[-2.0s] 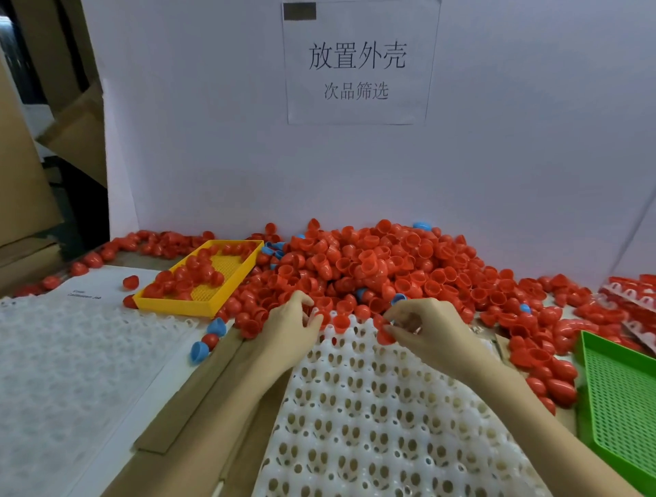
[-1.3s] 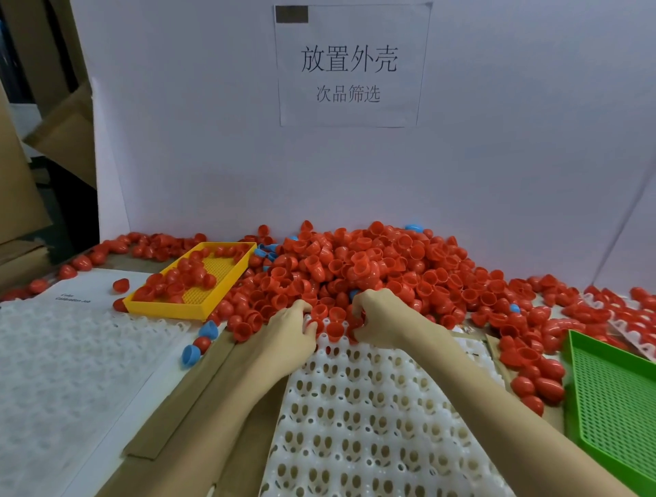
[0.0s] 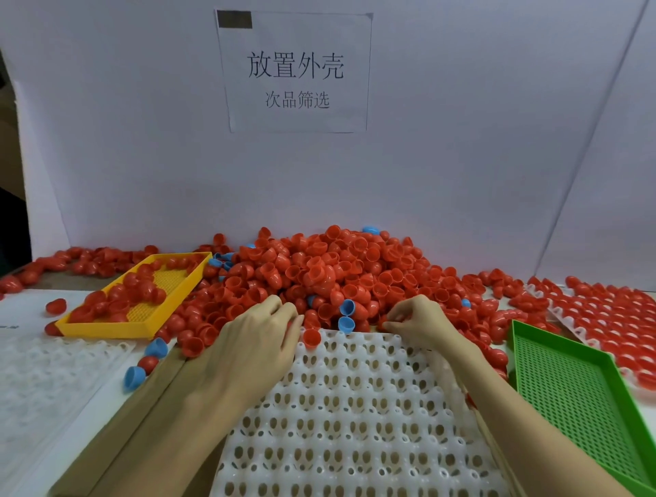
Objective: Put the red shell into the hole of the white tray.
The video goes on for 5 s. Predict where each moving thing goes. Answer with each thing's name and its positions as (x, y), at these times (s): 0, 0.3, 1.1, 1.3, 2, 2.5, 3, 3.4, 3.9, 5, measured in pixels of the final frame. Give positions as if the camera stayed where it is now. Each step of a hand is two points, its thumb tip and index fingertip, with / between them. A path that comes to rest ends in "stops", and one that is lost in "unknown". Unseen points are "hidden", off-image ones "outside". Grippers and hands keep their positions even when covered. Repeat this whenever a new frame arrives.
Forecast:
red shell half: hidden hidden hidden hidden hidden hidden (428, 298) (381, 320) (282, 323) (338, 352)
left hand: (299, 313)/(296, 324) (325, 327)/(328, 306) (162, 299)/(125, 274) (222, 294)/(215, 284) (269, 323)/(261, 309) (266, 312)/(259, 306) (263, 302)/(256, 310) (363, 343)/(349, 283) (318, 314)/(308, 299) (348, 349)/(345, 297)
right hand: (384, 322)/(385, 321) (374, 309)/(371, 312) (378, 317)/(366, 324) (392, 315)/(384, 318) (413, 312)/(413, 294) (427, 298)/(415, 291) (414, 300)/(408, 295) (372, 330)/(365, 329) (415, 304)/(446, 278) (341, 343)/(336, 345)

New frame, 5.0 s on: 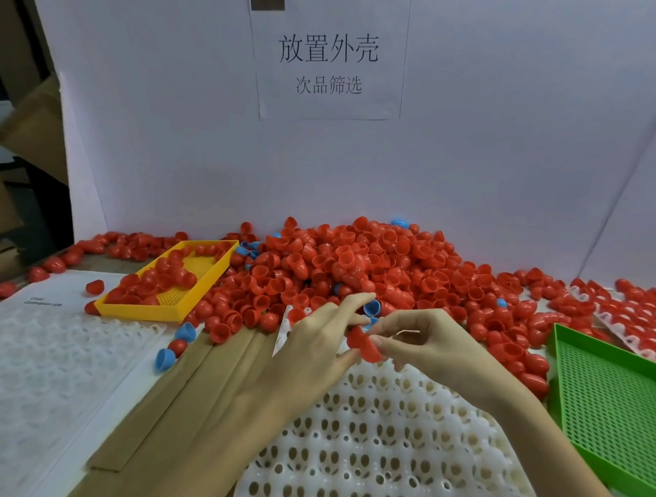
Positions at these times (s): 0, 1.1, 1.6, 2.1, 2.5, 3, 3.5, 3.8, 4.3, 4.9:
red shell half: (369, 348) (374, 317) (352, 323) stops
pair of blue shell halves: (372, 310) (372, 310) (372, 310) (372, 310) (381, 319) (429, 298) (459, 303) (482, 306) stops
red shell half: hidden hidden hidden hidden hidden hidden hidden hidden (403, 264) (388, 339)
left hand: (378, 346)/(376, 291) (319, 285)/(315, 261) (338, 337)/(340, 319) (341, 343)/(342, 317) (339, 330)/(342, 322) (337, 323)/(336, 318) (328, 321)/(326, 318) (331, 321)/(328, 308) (327, 311)/(327, 299) (386, 333)/(384, 319)
right hand: (371, 338)/(365, 341) (378, 309)/(374, 302) (367, 310)/(357, 311) (389, 296)/(383, 299) (386, 314)/(380, 305) (432, 296)/(435, 299) (448, 296)/(437, 288) (352, 270)/(355, 238) (399, 265)/(397, 254) (392, 323)/(377, 339)

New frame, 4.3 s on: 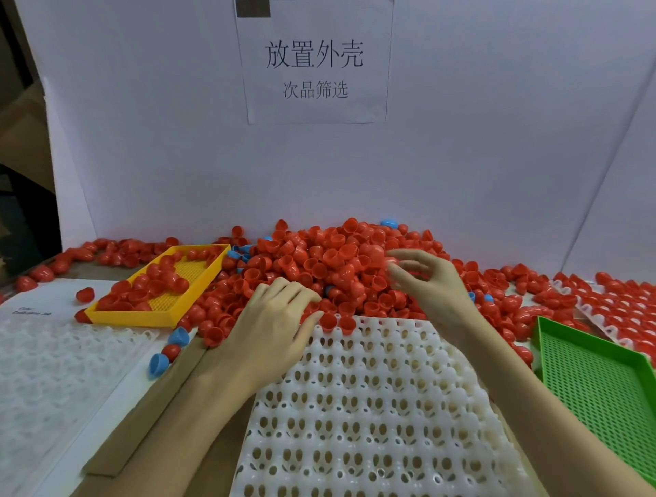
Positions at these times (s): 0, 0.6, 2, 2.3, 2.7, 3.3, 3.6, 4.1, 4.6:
red shell half: (391, 263) (377, 336) (366, 326) stops
red shell half: hidden hidden hidden hidden hidden (374, 264) (396, 307) (368, 322) (368, 325)
left hand: (318, 311)/(319, 299) (375, 330)/(373, 317) (293, 317)/(291, 304) (292, 313)/(291, 302) (291, 305)/(289, 301) (294, 302)/(294, 305) (350, 317)/(348, 298) (360, 336)/(372, 304) (349, 305)/(360, 294)
right hand: (387, 264)/(385, 254) (381, 321)/(367, 336) (370, 318)/(365, 310) (365, 313)/(364, 305) (357, 286)/(362, 244) (374, 268)/(367, 255) (389, 300)/(381, 289) (375, 306)/(362, 330) (382, 307)/(374, 298)

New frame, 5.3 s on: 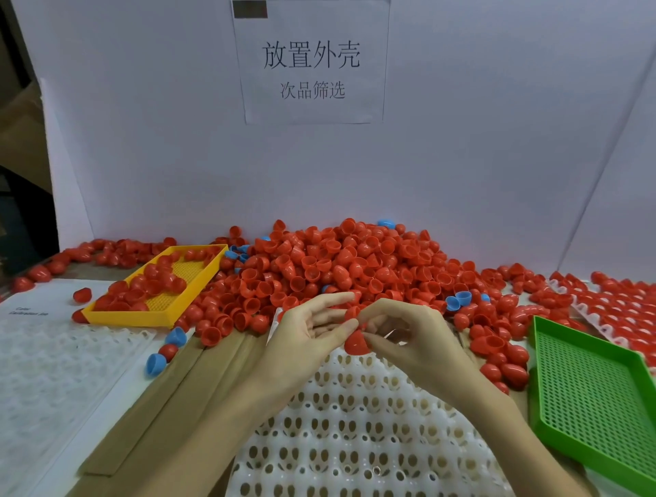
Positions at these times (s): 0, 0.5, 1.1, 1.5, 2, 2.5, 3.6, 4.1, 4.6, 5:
red shell half: (357, 343) (384, 324) (381, 328) stops
red shell half: hidden hidden hidden hidden (375, 284) (385, 275) (412, 309) (400, 327) stops
left hand: (356, 321)/(357, 293) (275, 280)/(277, 283) (282, 289)/(286, 292) (312, 303)/(320, 310) (310, 302)/(317, 311) (326, 306)/(329, 305) (353, 317)/(346, 302) (287, 312)/(279, 304) (280, 314)/(283, 306) (282, 315)/(282, 303)
right hand: (363, 337)/(357, 329) (395, 313)/(384, 311) (385, 307)/(384, 309) (407, 321)/(400, 325) (371, 291)/(366, 271) (386, 290)/(389, 271) (414, 307)/(412, 296) (400, 322)/(392, 315) (432, 298)/(425, 300) (458, 316)/(435, 293)

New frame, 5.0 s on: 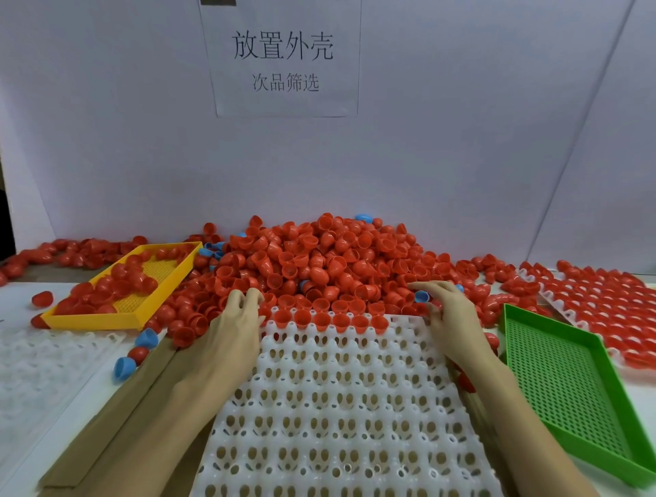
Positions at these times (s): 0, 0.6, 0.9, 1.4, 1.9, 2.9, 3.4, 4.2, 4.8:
red shell half: hidden (417, 283) (391, 288) (340, 314) (399, 298) (396, 324) stops
red shell half: hidden hidden (381, 307) (328, 310) (317, 295) (305, 294) (336, 323) (352, 340) (313, 314)
left hand: (258, 312)/(258, 300) (263, 301)/(256, 292) (326, 310)/(326, 293) (337, 308)/(342, 300) (325, 301)/(322, 286) (311, 284)/(313, 284) (335, 306)/(353, 314) (343, 312)/(344, 293) (303, 290)/(312, 287)
right hand: (433, 307)/(411, 285) (412, 281)/(402, 271) (390, 289)/(387, 277) (343, 318)/(351, 296) (407, 296)/(403, 285) (401, 310)/(389, 299) (342, 329)/(339, 312) (359, 335)/(349, 324) (367, 310)/(361, 299)

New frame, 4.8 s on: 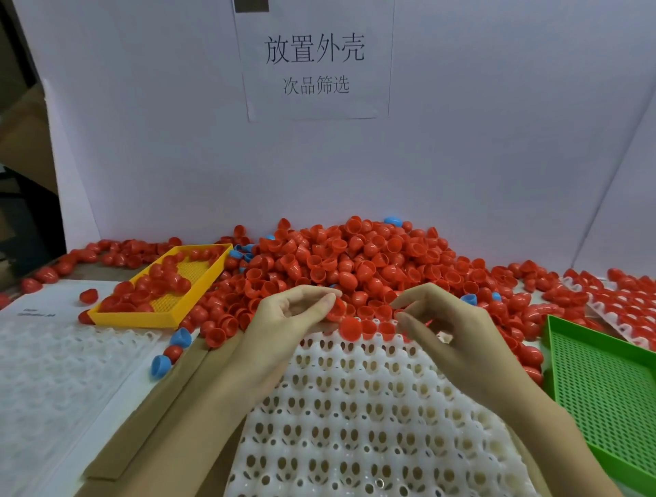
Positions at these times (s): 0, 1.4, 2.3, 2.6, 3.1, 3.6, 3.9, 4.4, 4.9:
red shell half: hidden (422, 291) (403, 285) (391, 324) (392, 351) (459, 330) (446, 334) (446, 334) hidden
left hand: (334, 296)/(343, 293) (214, 262)/(205, 258) (351, 315)/(349, 284) (380, 331)/(378, 307) (380, 341)/(381, 314) (333, 301)/(341, 300) (326, 297)/(337, 300) (311, 290)/(325, 297) (303, 291)/(317, 301)
right hand: (401, 319)/(394, 307) (430, 289)/(416, 281) (403, 298)/(397, 276) (397, 333)/(380, 315) (393, 349)/(374, 329) (463, 325)/(454, 315) (454, 328)/(437, 322) (443, 309)/(434, 304) (361, 289)/(361, 274)

